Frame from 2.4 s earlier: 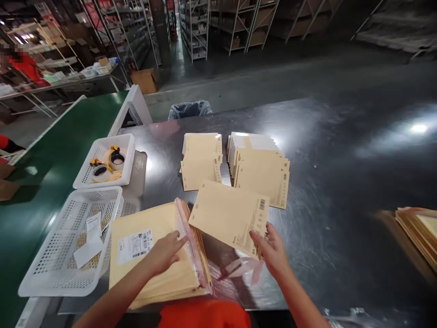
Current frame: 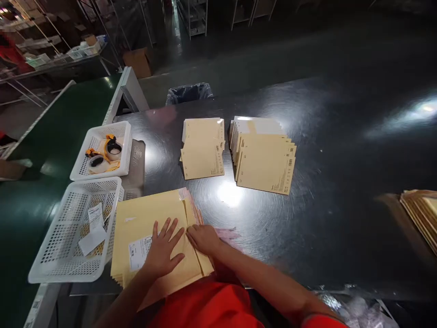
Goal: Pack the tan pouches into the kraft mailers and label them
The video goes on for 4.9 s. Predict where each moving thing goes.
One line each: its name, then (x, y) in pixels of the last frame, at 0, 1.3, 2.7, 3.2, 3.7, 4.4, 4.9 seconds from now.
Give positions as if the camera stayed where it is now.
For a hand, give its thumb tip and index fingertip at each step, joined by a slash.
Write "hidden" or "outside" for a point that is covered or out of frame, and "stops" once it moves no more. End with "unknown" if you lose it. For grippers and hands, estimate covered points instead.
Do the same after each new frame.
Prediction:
labeled kraft bubble mailer: (133, 229) (133, 229) (167, 261) (168, 255) (163, 242) (156, 241) hidden
bunch of pink adhesive backing strips: (227, 235) (224, 197) hidden (257, 258) (227, 238) (204, 222) (214, 241)
right hand: (187, 230)/(190, 231) (219, 164)/(223, 165) unknown

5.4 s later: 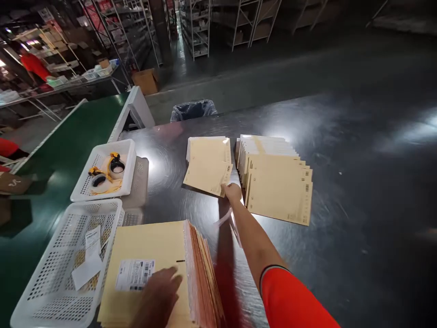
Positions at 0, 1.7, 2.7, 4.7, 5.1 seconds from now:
labeled kraft bubble mailer: (147, 272) (151, 283) (151, 271) hidden hidden
labeled kraft bubble mailer: hidden hidden hidden (144, 258) (145, 270)
flat tan pouch: (209, 149) (209, 149) (209, 149) (208, 151) (220, 186)
bunch of pink adhesive backing strips: (229, 219) (255, 295) (368, 236) (225, 199) (230, 228)
left hand: (171, 290)/(186, 271) (205, 286)/(213, 287) (178, 279)/(182, 257) unknown
right hand: (221, 182)/(225, 186) (205, 280)/(201, 269) (362, 229)/(302, 224) (223, 162)/(231, 163) (235, 202)/(238, 198)

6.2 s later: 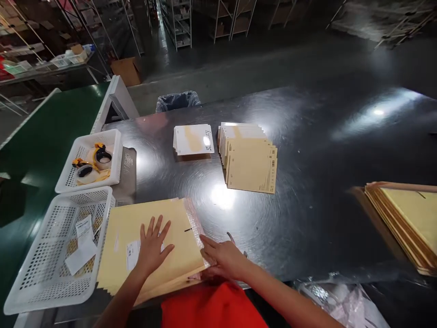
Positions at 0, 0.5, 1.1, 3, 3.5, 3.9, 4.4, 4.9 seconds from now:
tan pouch with white beauty-print face: (195, 139) (195, 139) (195, 139) (195, 139) (199, 163) (202, 210) (206, 217) (214, 221)
small stack of tan and white pouches: (193, 143) (193, 143) (193, 143) (195, 149) (197, 149) (198, 173) stops
bunch of pink adhesive backing strips: hidden (287, 179) (223, 239) (222, 133) (221, 136) (230, 185) (233, 197) (242, 222)
left hand: (170, 243)/(170, 223) (170, 244)/(173, 226) (180, 252)/(179, 229) unknown

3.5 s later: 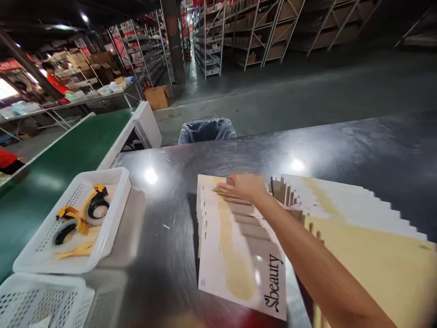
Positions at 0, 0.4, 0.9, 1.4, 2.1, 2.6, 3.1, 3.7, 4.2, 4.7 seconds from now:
tan pouch with white beauty-print face: (240, 260) outside outside outside outside outside hidden hidden hidden hidden
small stack of tan and white pouches: (236, 219) (241, 293) (244, 291) stops
bunch of pink adhesive backing strips: (292, 214) outside outside hidden hidden hidden hidden hidden hidden hidden
right hand: (218, 186)/(232, 186) outside/(241, 302) outside unknown

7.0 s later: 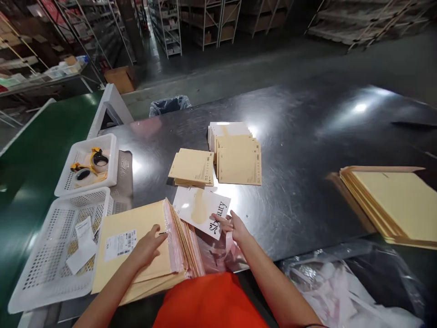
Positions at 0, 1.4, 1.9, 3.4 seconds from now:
labeled kraft bubble mailer: (135, 246) (136, 266) (147, 276) (151, 246)
tan pouch with white beauty-print face: (201, 210) (199, 229) (193, 225) hidden
bunch of pink adhesive backing strips: (230, 244) (238, 249) (222, 249) hidden
left hand: (154, 252)/(167, 237) (166, 240)/(168, 245) (175, 241)/(177, 247) (159, 249)/(161, 231)
right hand: (226, 207)/(224, 218) (214, 221)/(221, 218) (193, 221)/(197, 217) unknown

